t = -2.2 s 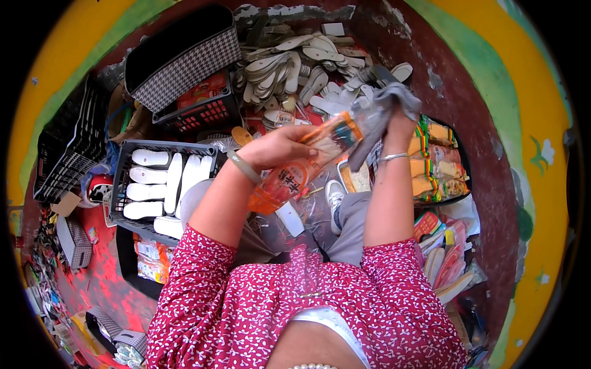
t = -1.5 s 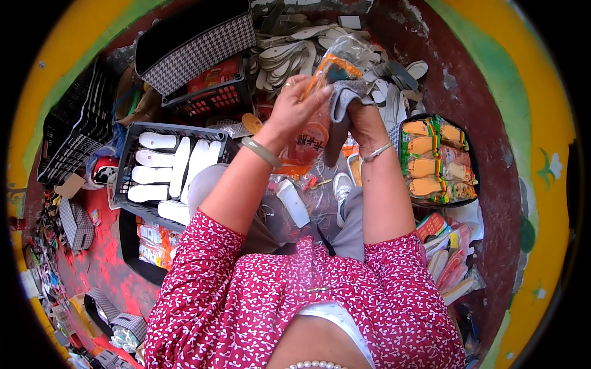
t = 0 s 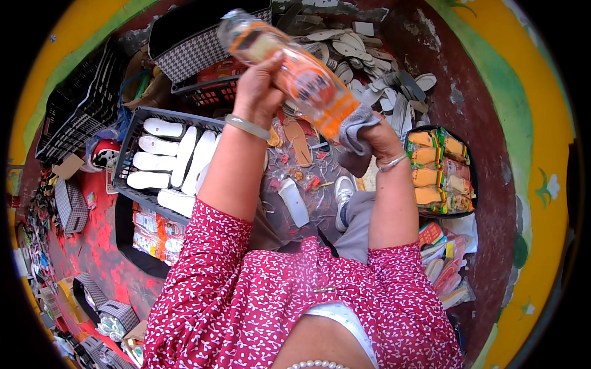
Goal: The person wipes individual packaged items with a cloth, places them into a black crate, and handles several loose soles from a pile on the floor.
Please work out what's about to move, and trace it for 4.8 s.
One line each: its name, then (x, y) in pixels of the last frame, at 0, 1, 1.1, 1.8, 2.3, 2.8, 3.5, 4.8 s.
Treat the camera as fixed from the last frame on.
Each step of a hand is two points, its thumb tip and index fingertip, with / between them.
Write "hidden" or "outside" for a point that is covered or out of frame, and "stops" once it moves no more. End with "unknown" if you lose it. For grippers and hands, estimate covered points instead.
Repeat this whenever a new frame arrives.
gray wiping cloth: (357, 132) (369, 116) (393, 115) (382, 105) (392, 116) (386, 122) (405, 112) (346, 124)
clear and orange packet of brownish insoles: (291, 74) (253, 56) (229, 47) (322, 97) (337, 133) (330, 140) (325, 141) (325, 104)
left hand: (277, 51)/(280, 45) (239, 47)/(240, 40) (236, 39)/(231, 31) (341, 116)/(362, 88) (358, 139)/(351, 127) (346, 136)/(345, 131) (347, 126)/(352, 123) (329, 82)/(335, 78)
right hand: (349, 127)/(347, 118) (398, 99)/(387, 96) (419, 99)/(408, 89) (378, 99)/(385, 89) (401, 106)/(398, 95) (395, 104)/(391, 97) (425, 104)/(405, 88) (340, 123)/(333, 110)

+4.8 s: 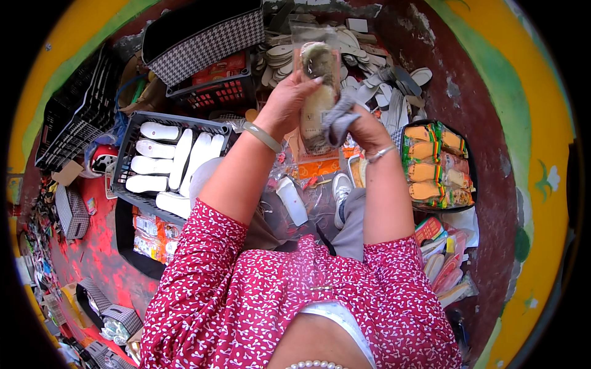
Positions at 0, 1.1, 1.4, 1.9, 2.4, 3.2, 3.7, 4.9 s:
gray wiping cloth: (339, 120) hidden hidden hidden (325, 92) (338, 99) (332, 103) (402, 141)
clear and orange packet of brownish insoles: (317, 101) (334, 133) (323, 118) (339, 95) (452, 154) (449, 164) (456, 163) (456, 163)
left hand: (319, 79)/(325, 74) (330, 105)/(340, 104) (315, 86)/(324, 85) (298, 71)/(308, 69) (298, 79)/(314, 80) (310, 89)/(322, 90) (306, 92)/(318, 92) (295, 55)/(302, 60)
right hand: (332, 120)/(325, 107) (339, 105)/(334, 112) (363, 98)/(357, 107) (351, 110)/(345, 104) (452, 159)/(452, 159) (454, 163)/(466, 167) (439, 163)/(448, 158) (415, 134)/(415, 120)

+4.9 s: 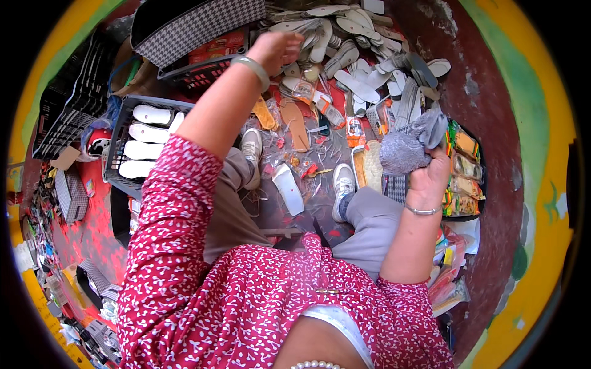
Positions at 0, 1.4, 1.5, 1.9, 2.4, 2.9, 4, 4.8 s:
gray wiping cloth: (413, 143) (434, 152) (432, 150) (422, 165) (414, 146) (341, 154) (361, 127) (301, 86)
orange-topped packet of white insoles: (356, 132) hidden hidden (331, 143) (358, 83) (307, 128) (313, 138) (292, 132)
left hand: (295, 34)/(303, 39) (349, 136)/(350, 134) (345, 136)/(346, 133) (329, 135)/(331, 130) (342, 60)/(342, 63) (289, 93)/(312, 90) (304, 108)/(334, 102) (270, 80)/(304, 77)
right hand: (429, 137)/(430, 120) (448, 134)/(438, 129) (446, 133)/(437, 128) (442, 139)/(429, 135) (435, 124)/(429, 116) (335, 104)/(326, 108) (365, 79)/(354, 72) (312, 89)/(310, 71)

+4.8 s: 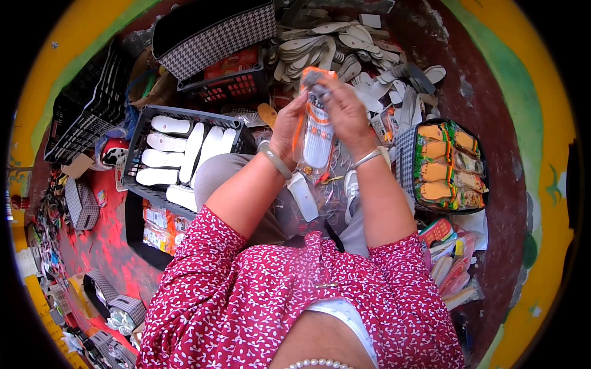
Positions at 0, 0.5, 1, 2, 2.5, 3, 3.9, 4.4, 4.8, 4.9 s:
gray wiping cloth: (319, 92) (277, 123) (362, 122) (362, 129) (376, 117) (404, 108) (367, 139) (386, 98) (340, 84) (356, 119)
orange-topped packet of white insoles: (316, 126) (287, 101) (323, 120) (325, 118) (329, 129) (329, 110) (336, 122) (313, 107) (322, 139) (330, 140)
left hand: (293, 87)/(321, 84) (267, 82)/(292, 69) (314, 102)/(334, 98) (331, 118)/(335, 92) (331, 126)/(339, 103) (315, 115)/(325, 89) (292, 82)/(316, 77) (310, 115)/(326, 79) (321, 142)/(342, 100) (324, 152)/(349, 108)
right hand: (328, 94)/(326, 79) (296, 142)/(282, 129) (373, 89)/(371, 78) (366, 104)/(360, 76) (399, 96)/(393, 87) (434, 90)/(409, 77) (365, 94)/(351, 91) (394, 90)/(389, 77) (345, 97)/(345, 81) (361, 91)/(353, 83)

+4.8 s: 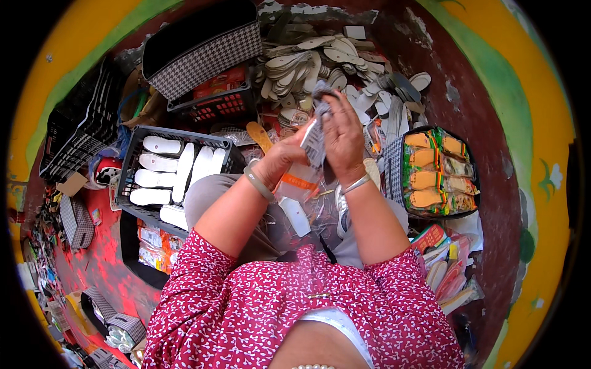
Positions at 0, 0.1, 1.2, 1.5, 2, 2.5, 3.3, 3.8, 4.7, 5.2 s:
gray wiping cloth: (323, 101) (340, 135) (271, 139) (308, 100) (278, 127) (366, 100) (332, 151) (319, 103) (352, 143) (308, 109)
orange-topped packet of white insoles: (307, 157) (315, 158) (278, 113) (306, 147) (296, 124) (309, 137) (277, 112) (307, 155) (324, 147) (303, 120)
left hand: (306, 161)/(326, 117) (309, 171)/(333, 125) (259, 97)/(284, 88) (290, 116)/(315, 110) (269, 105)/(298, 101) (305, 126)/(317, 106) (267, 104)/(280, 84) (316, 132)/(328, 114) (321, 147)/(330, 133) (296, 112)/(303, 103)
right hand: (328, 115)/(328, 99) (344, 107)/(336, 100) (281, 160)/(267, 148) (318, 115)/(311, 100) (299, 142)/(285, 128) (370, 94)/(370, 77) (336, 131)/(326, 109) (323, 109)/(322, 95) (365, 103)/(351, 106) (314, 118)/(315, 100)

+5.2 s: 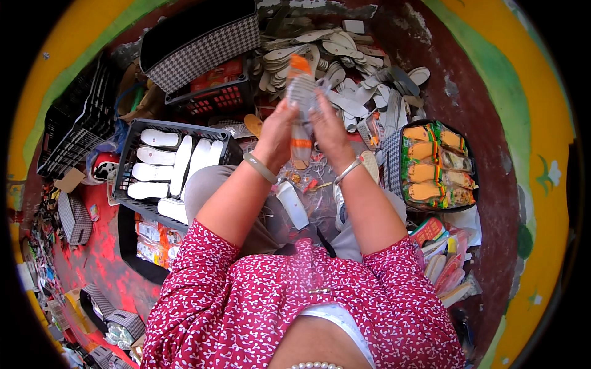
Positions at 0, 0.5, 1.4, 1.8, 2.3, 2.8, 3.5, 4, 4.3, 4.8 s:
gray wiping cloth: (305, 100) (295, 155) (318, 157) (300, 114) (321, 98) (324, 111) (366, 110) (334, 113) (333, 111) (369, 107)
orange-topped packet of white insoles: (300, 111) (245, 89) (292, 98) (305, 94) (310, 113) (312, 126) (303, 129) (311, 151) (311, 152) (308, 138)
left hand: (293, 102)/(300, 94) (233, 87)/(242, 73) (284, 96)/(295, 83) (277, 91)/(307, 84) (294, 111)/(322, 93) (311, 117)/(332, 116) (289, 99)/(325, 93) (317, 135)/(332, 123) (319, 136)/(333, 121) (307, 133)/(324, 103)
right hand: (311, 109)/(312, 91) (296, 145)/(289, 138) (323, 124)/(324, 127) (306, 134)/(305, 102) (314, 123)/(319, 95) (327, 104)/(333, 83) (390, 94)/(378, 88) (326, 120)/(329, 101) (334, 107)/(340, 99) (400, 92)/(374, 87)

